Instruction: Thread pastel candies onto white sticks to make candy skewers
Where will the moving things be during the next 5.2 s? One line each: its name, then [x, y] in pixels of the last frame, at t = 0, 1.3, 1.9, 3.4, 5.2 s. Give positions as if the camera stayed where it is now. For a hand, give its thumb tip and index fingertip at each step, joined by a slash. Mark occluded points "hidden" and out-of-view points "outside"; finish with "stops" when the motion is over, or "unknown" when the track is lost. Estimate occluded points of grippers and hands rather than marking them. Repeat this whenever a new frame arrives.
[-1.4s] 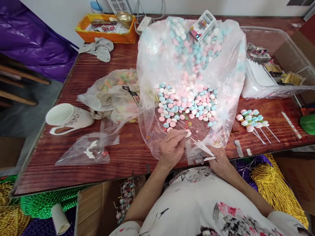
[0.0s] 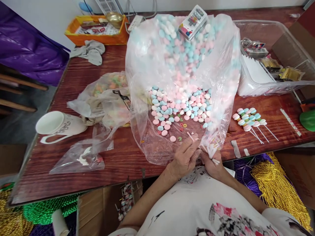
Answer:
bunch of white sticks: [209, 153] hidden [203, 156] [243, 143] [226, 139]
pink marshmallow candy: [195, 139] hidden [199, 148] [225, 134] [211, 134]
yellow ring candy: [185, 125] [195, 133] hidden [223, 121] [205, 124]
left hand: [198, 154]/[203, 141] [197, 135]/[196, 133] [186, 147]/[187, 144] [210, 139]/[212, 131] [171, 125]/[173, 126]

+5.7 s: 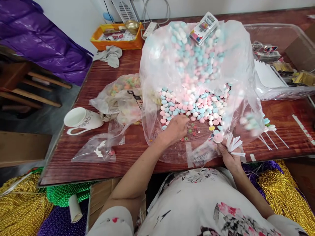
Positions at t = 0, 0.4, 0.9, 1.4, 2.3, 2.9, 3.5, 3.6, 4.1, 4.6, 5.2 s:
bunch of white sticks: [233, 145] [237, 146] [235, 148] [228, 146] [220, 149] [211, 153] [209, 158] [211, 158] [229, 148] [222, 151] [212, 153]
pink marshmallow candy: [218, 138] [222, 138] [220, 140] [211, 139] [210, 147] [203, 149] [200, 150] [203, 151] [217, 144] [213, 148] [206, 151]
yellow ring candy: [212, 128] [216, 128] [213, 130] [204, 128] [200, 140] [192, 142] [195, 149] [199, 148] [215, 143] [211, 147] [203, 151]
left hand: [185, 127]/[191, 127] [190, 126]/[196, 129] [194, 135]/[195, 137] [186, 147]/[188, 148] [184, 138]/[186, 141] [182, 140]/[181, 137] [195, 148]/[194, 141] [199, 152]/[200, 148] [170, 135]/[172, 132] [168, 134]/[170, 131] [169, 131]/[174, 128]
right hand: [218, 145]/[217, 149] [221, 145]/[220, 151] [220, 147]/[220, 155] [212, 145]/[215, 154] [213, 154]/[217, 163] [208, 156]/[209, 164] [207, 159]/[201, 162] [206, 159]/[204, 165] [217, 151]/[221, 160] [214, 154]/[217, 163] [208, 157]/[210, 165]

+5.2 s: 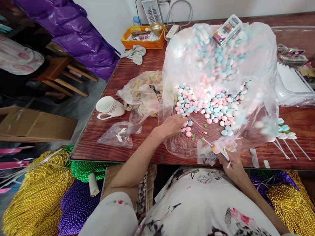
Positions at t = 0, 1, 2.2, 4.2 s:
pink marshmallow candy: [217, 149] [214, 147] [208, 146] hidden
yellow ring candy: [214, 148] [211, 146] [205, 143] hidden
left hand: [181, 126]/[186, 124] [199, 139]/[196, 128] [197, 135]/[198, 130] [188, 138]/[190, 137]
right hand: [219, 155]/[220, 162] [218, 155]/[215, 159] [209, 152]/[210, 162] unknown

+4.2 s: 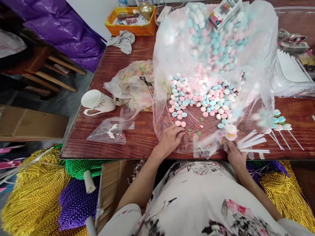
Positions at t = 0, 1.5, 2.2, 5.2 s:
bunch of white sticks: hidden [254, 148] [254, 149] [255, 136]
whitish marshmallow candy: hidden [232, 132] [234, 134] [232, 123]
left hand: [183, 133]/[185, 132] [195, 133]/[200, 124] [193, 136]/[192, 138] unknown

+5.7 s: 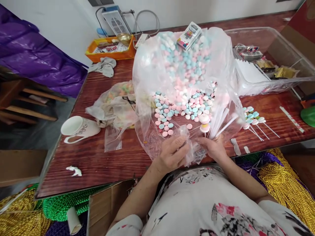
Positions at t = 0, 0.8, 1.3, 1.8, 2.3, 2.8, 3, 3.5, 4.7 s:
bunch of white sticks: [219, 125] [230, 123] [221, 129] [213, 129] [233, 123] [234, 125] [227, 126] [234, 126] [235, 127]
pink marshmallow candy: [205, 128] [215, 124] [208, 131] [201, 131] [217, 126] [219, 128] [211, 129] [219, 128] [218, 131]
yellow ring candy: [205, 126] [215, 122] [207, 129] [200, 129] [218, 123] [220, 126] [212, 127] [220, 125] [220, 129]
whitish marshmallow candy: [204, 119] [216, 116] [204, 124] [197, 125] [219, 117] [221, 119] [213, 121] [224, 119] [223, 123]
small clear plastic bag: [186, 144] [189, 135] [191, 139] [188, 140] [196, 139] [196, 140] [192, 142] [195, 144] [195, 147]
left hand: [188, 153]/[192, 148] [169, 139]/[174, 135] [178, 145]/[180, 145] [176, 153]/[175, 149] [166, 138]/[169, 139] [171, 141]/[173, 142] [180, 143]/[183, 141] [160, 132]/[159, 128] [158, 134]/[160, 133]
right hand: [197, 138]/[202, 136] [205, 130]/[210, 133] [201, 135]/[208, 140] [196, 137]/[200, 139] [205, 133]/[211, 135] [206, 135]/[212, 137] [201, 138]/[207, 138] [205, 138]/[212, 133] [204, 140]/[212, 138]

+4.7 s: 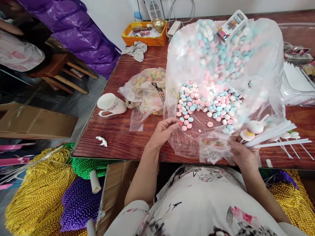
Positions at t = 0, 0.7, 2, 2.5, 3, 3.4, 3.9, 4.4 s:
bunch of white sticks: [271, 135] [293, 140] [259, 148] [264, 153] [269, 158] [262, 155] [250, 150] [257, 149]
pink marshmallow candy: [247, 135] [265, 137] [247, 141] [245, 143] [244, 145] [237, 145] [230, 142] [235, 139]
yellow ring candy: [250, 133] [269, 135] [249, 139] [247, 142] [246, 144] [238, 143] [230, 140] [236, 137]
whitish marshmallow candy: [255, 127] [278, 129] [255, 134] [253, 138] [251, 142] [240, 139] [230, 135] [237, 132]
small clear plastic bag: [216, 146] [225, 145] [161, 148] [139, 137] [122, 130] stops
red ring candy: [180, 123] [196, 134] [196, 134] [196, 134] [197, 134] [192, 129] [141, 126] hidden
left hand: [181, 124]/[181, 124] [194, 139]/[196, 129] [151, 146]/[160, 141] unknown
right hand: [229, 141]/[237, 140] [241, 141]/[251, 138] [234, 145]/[238, 141] unknown

